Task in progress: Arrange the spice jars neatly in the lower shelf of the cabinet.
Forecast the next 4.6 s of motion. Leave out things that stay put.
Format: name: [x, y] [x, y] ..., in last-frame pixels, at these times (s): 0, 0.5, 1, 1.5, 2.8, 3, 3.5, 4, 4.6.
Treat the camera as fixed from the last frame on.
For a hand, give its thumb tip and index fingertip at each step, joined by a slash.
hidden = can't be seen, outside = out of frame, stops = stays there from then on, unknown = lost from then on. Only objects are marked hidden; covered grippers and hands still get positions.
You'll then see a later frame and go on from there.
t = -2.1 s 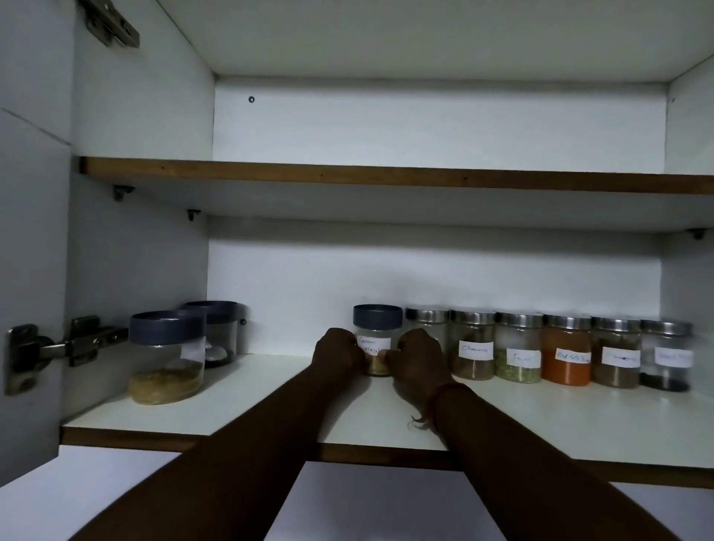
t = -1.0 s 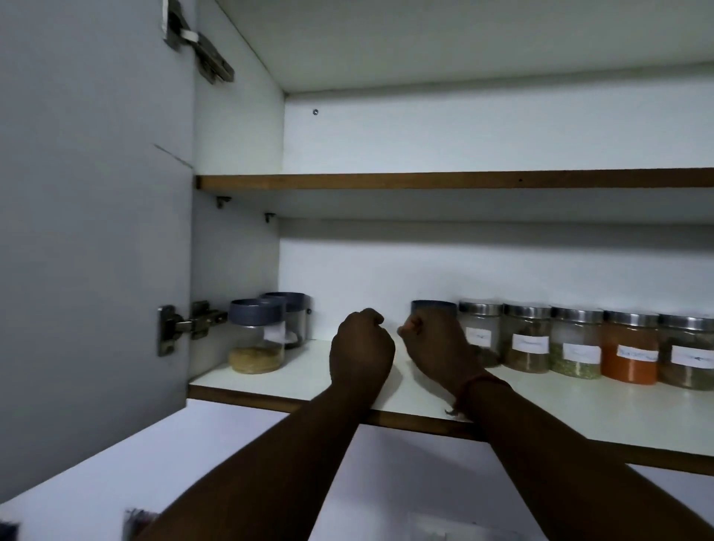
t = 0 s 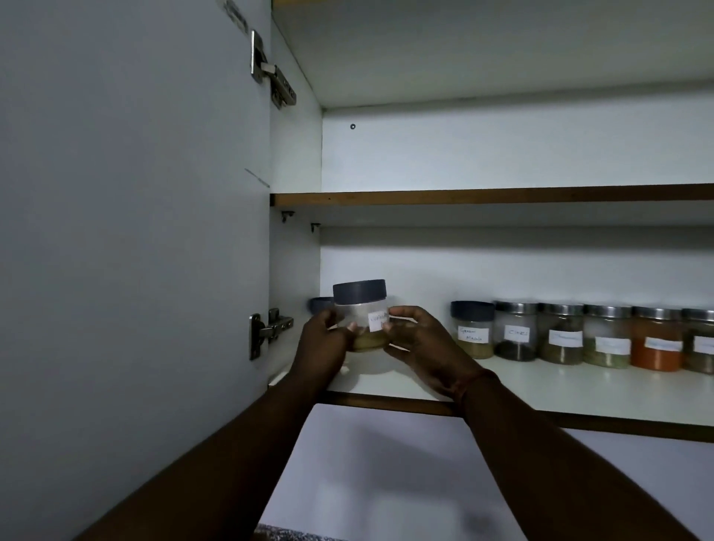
dark-lidded coriander powder jar: [361, 316] [411, 310] [427, 327] stops
dark-lidded black pepper jar: [321, 315] [321, 315] [321, 315] [321, 315] [336, 321] [353, 320] [377, 304] [371, 304] [377, 324]
left hand: [351, 329]/[350, 315] [412, 324]/[396, 312] [433, 347]/[425, 337] [427, 348]/[430, 339] [331, 324]/[321, 326] [329, 318]/[332, 314] [347, 298]/[366, 300] [350, 310]/[354, 298] [357, 327]/[359, 322]
right hand: [382, 330]/[386, 316] [441, 332]/[444, 313] [446, 344]/[454, 331] [444, 338]/[446, 336] [342, 339]/[345, 329] [361, 340]/[360, 323] [395, 317]/[396, 292] [397, 307]/[392, 301] [392, 340]/[393, 344]

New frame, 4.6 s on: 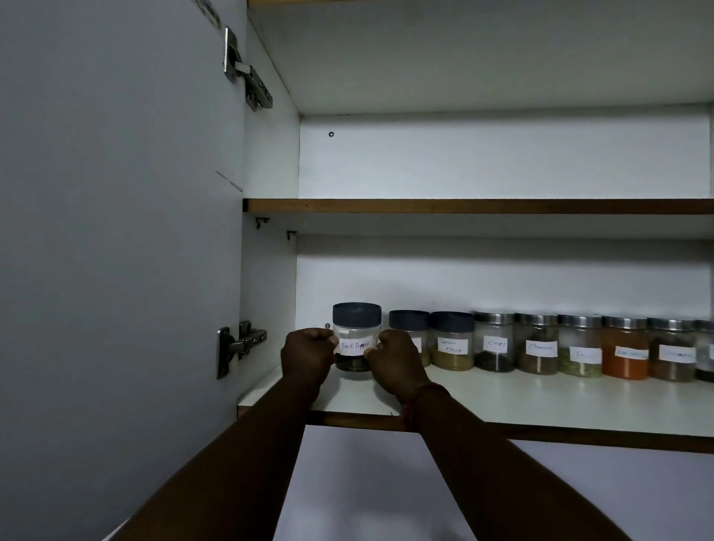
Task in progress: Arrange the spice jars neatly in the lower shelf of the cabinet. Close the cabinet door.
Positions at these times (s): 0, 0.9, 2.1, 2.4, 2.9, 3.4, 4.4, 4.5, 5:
wood-grain cabinet door with white inside: [121, 245] [121, 245] [121, 245] [121, 245] [65, 129] [289, 146] [368, 207] stops
left hand: [334, 340]/[336, 335] [367, 360]/[366, 357] outside/[225, 426] unknown
right hand: [371, 353]/[372, 358] [382, 342]/[383, 340] [279, 460]/[285, 519] unknown

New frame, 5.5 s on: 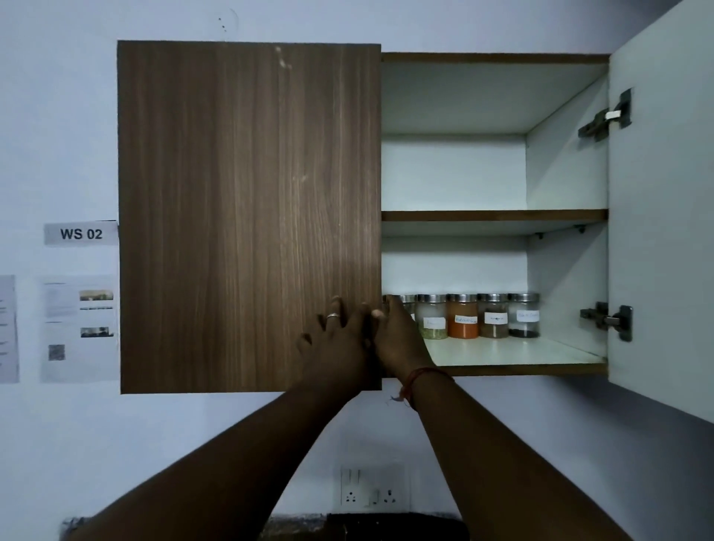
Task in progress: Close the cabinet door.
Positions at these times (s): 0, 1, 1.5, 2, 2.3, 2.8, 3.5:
wood-grain cabinet door with white inside: [663, 214] outside outside [565, 202] [526, 213] [510, 228] [510, 227]
left hand: [382, 369]/[366, 305] outside outside [615, 240]/[603, 248] [456, 263]/[468, 271] [386, 282]/[354, 245] [383, 292]/[365, 250]
right hand: [376, 313]/[374, 304] outside outside [559, 338]/[590, 267] [433, 341]/[472, 271] [378, 326]/[396, 254] [374, 311]/[389, 258]

